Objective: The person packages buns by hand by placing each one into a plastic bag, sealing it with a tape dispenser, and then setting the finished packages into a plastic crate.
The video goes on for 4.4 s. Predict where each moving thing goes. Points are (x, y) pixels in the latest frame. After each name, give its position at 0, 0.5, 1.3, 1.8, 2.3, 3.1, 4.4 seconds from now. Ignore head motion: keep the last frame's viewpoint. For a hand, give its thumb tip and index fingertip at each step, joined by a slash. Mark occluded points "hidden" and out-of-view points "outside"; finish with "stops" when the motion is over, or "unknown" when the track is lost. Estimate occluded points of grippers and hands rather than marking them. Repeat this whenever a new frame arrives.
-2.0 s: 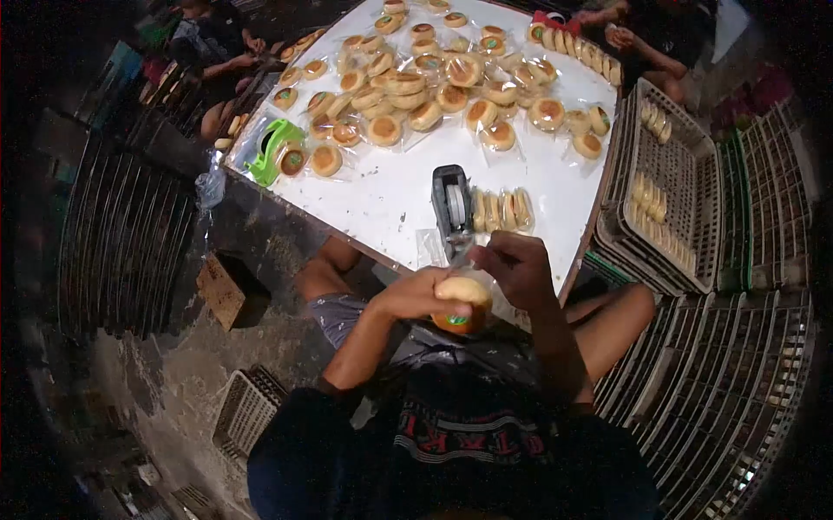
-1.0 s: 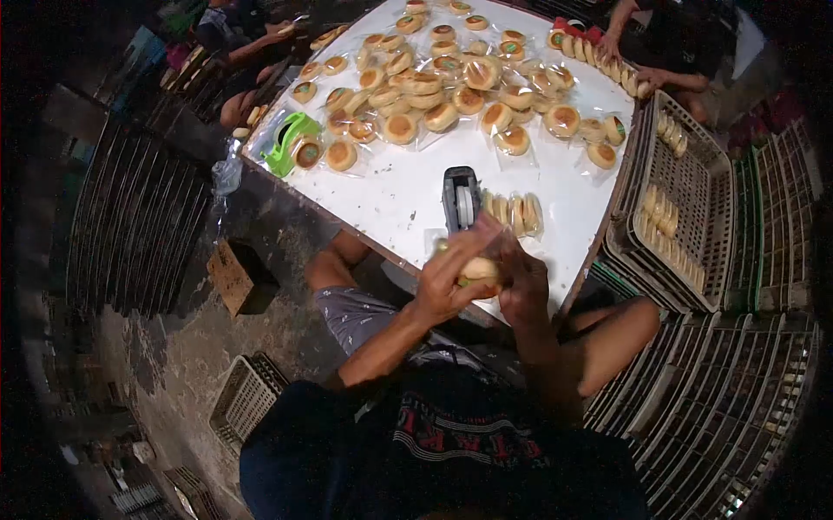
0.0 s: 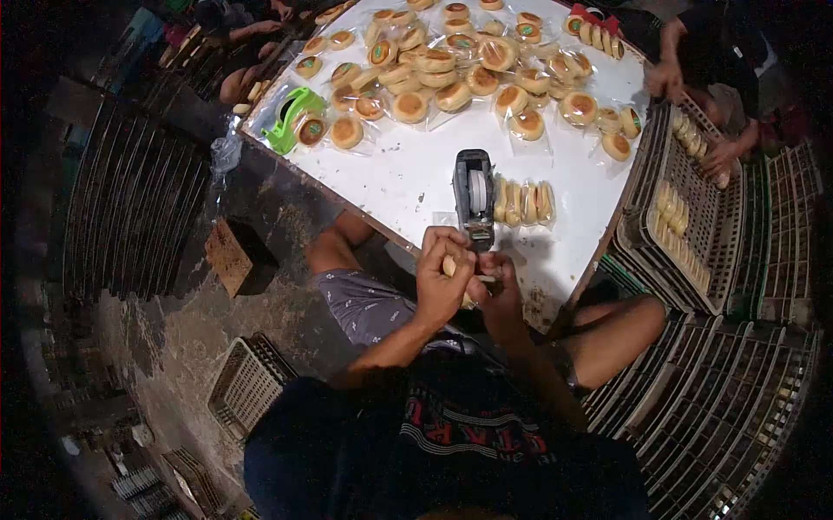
bagged round bun: (459, 276) (449, 239) (483, 265) (550, 203) (560, 196) stops
bagged round bun: (512, 101) (512, 101) (512, 101) (512, 101) (520, 141) (505, 262) (493, 273)
left hand: (468, 255)/(465, 251) (439, 238)/(442, 222) (483, 261)/(493, 246) (539, 128)/(517, 111) (501, 137)/(510, 146) (515, 251)/(520, 236) (491, 244)/(497, 243)
right hand: (474, 277)/(484, 257) (476, 221)/(484, 224) (491, 263)/(506, 240) (554, 207)/(577, 191) (588, 200)/(583, 191) (533, 253)/(538, 253) (507, 255)/(512, 247)

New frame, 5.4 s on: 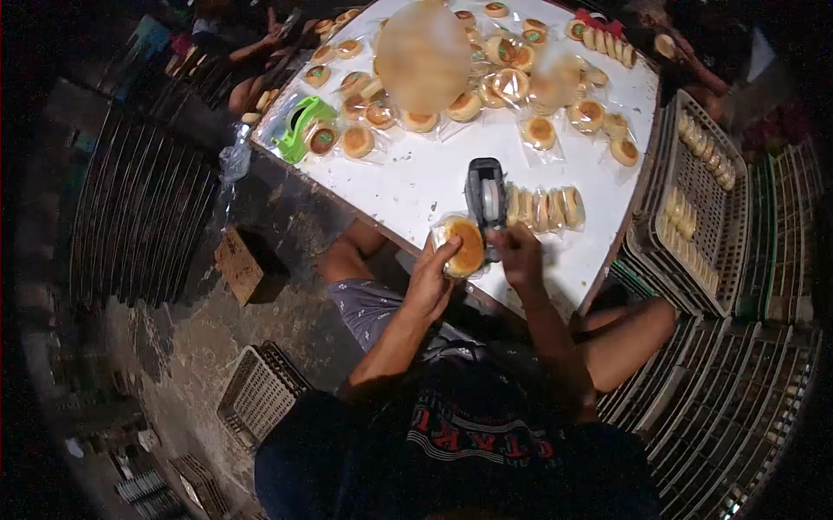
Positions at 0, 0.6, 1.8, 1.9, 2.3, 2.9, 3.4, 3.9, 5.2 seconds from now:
bagged round bun: (459, 246) (496, 262) (588, 208) stops
bagged round bun: (539, 133) (539, 133) (513, 232) (500, 252) (522, 333) (494, 268) (502, 277) (503, 285) (462, 254)
left hand: (456, 240)/(456, 224) (506, 279)/(508, 245) (540, 175)/(558, 174) (540, 253)/(531, 225) (494, 251)/(535, 262) (478, 223)/(501, 222) (517, 275)/(516, 251) (517, 259)/(519, 257) (472, 255)/(470, 227)
right hand: (491, 235)/(496, 240) (510, 265)/(530, 262) (550, 227)/(556, 212) (534, 241)/(538, 232) (542, 264)/(544, 260) (543, 241)/(557, 224) (536, 257)/(537, 220) (533, 261)/(536, 257) (508, 258)/(518, 259)

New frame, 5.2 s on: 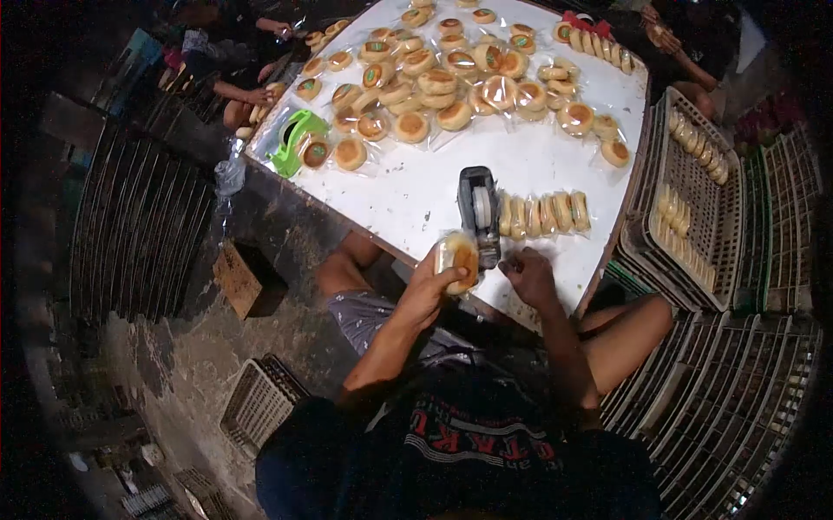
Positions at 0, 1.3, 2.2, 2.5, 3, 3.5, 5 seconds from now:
row of sealed buns: (554, 213) (563, 211) (726, 205) (698, 232) stops
pile of bagged buns: (437, 86) (437, 86) (437, 86) (437, 86) (437, 86) (440, 100) (519, 121)
left hand: (465, 265)/(462, 236) (551, 197)/(551, 207) (733, 190)/(720, 181) (702, 213)/(691, 210) (411, 105)/(419, 112) (341, 59)/(340, 63) (481, 194)/(471, 177)
right hand: (503, 265)/(512, 266) (575, 211)/(610, 190) (736, 202)/(756, 209) (713, 236)/(720, 250) (562, 161)/(579, 150) (533, 177)/(557, 163) (556, 170)/(566, 146)

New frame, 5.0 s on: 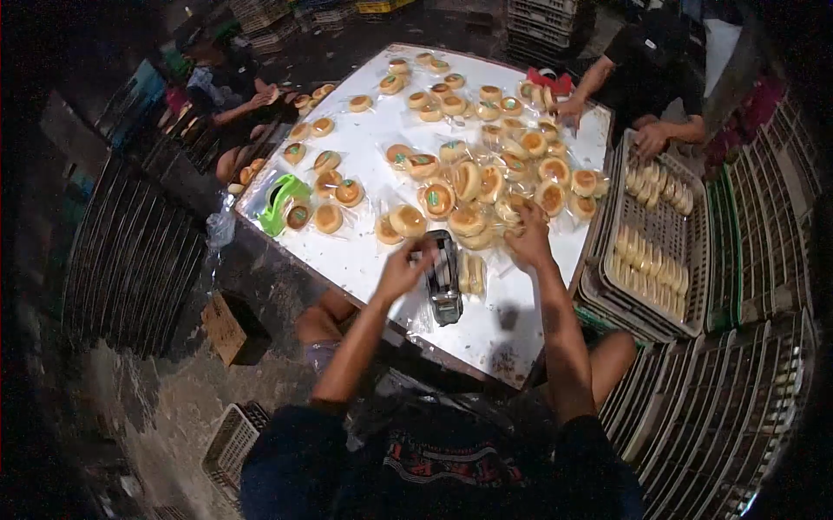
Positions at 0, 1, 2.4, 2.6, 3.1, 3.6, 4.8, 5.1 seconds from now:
bagged round bun: hidden (459, 338) (445, 338) (452, 347) (442, 352) (419, 337) (462, 328) (529, 292)
left hand: (434, 255)/(427, 240) (468, 342)/(462, 316) (431, 304)/(426, 285) (460, 334)/(456, 327) (437, 315)/(440, 314) (417, 322)/(407, 305) (452, 295)/(468, 302) (495, 249)/(502, 230)
right hand: (508, 228)/(516, 204) (463, 320)/(473, 303) (448, 324)/(446, 308) (469, 317)/(473, 291) (451, 325)/(454, 324) (425, 345)/(433, 324) (462, 339)/(480, 303) (532, 291)/(551, 279)

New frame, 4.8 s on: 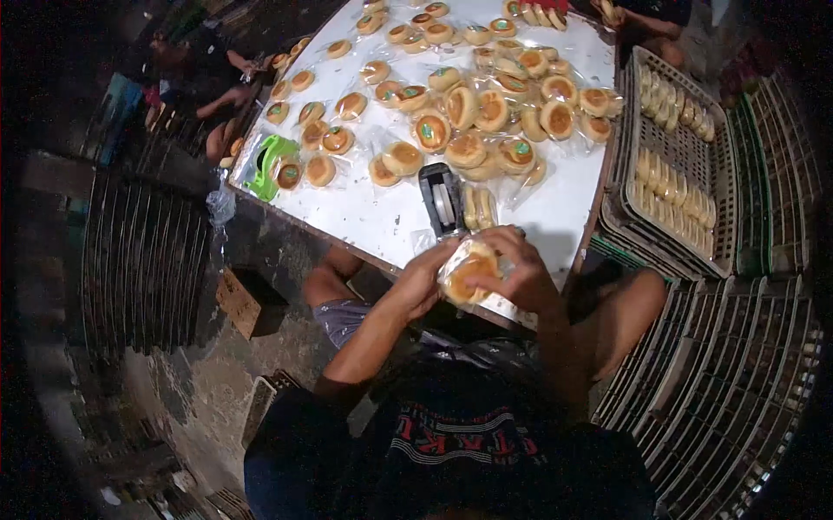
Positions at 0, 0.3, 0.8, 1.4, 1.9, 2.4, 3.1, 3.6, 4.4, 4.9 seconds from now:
bagged round bun: (470, 273) (544, 225) (500, 209) stops
bagged round bun: (515, 155) (515, 155) (466, 254) (468, 285) (456, 279) (452, 280) (453, 309) (423, 289) (426, 268) (485, 224)
left hand: (451, 238)/(473, 243) (500, 179)/(506, 156) (424, 235)/(437, 240) (441, 301)/(447, 269) (416, 253)/(437, 246) (434, 257)/(422, 233) (443, 273)/(447, 273) (415, 273)/(391, 249) (439, 286)/(424, 240) (423, 221)/(442, 220)
right hand: (468, 287)/(485, 244) (547, 225)/(568, 209) (444, 281)/(485, 218) (468, 252)/(478, 254) (468, 242)/(469, 247) (466, 256)/(454, 245) (457, 277)/(465, 274) (421, 299)/(435, 266) (444, 277)/(459, 278) (487, 237)/(509, 209)

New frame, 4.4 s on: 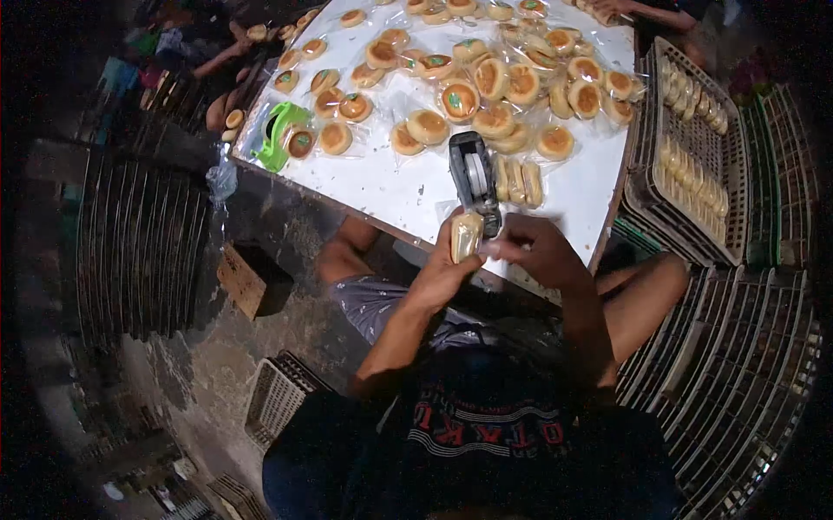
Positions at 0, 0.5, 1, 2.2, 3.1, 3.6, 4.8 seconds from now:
bagged round bun: (466, 238) (536, 193) hidden (550, 179) stops
bagged round bun: (556, 142) (556, 142) (566, 145) (481, 286) (506, 256) (502, 268) (447, 233)
left hand: (483, 256)/(466, 208) (471, 187)/(486, 188) (565, 162)/(566, 122) (495, 271)/(502, 261) (512, 246)/(503, 231) (493, 236)/(497, 236) (454, 245)/(448, 215)
right hand: (492, 247)/(506, 248) (536, 206)/(556, 180) (536, 205)/(561, 182) (536, 201)/(515, 188) (528, 222)/(513, 209) (512, 245)/(513, 235) (505, 231)/(514, 229)

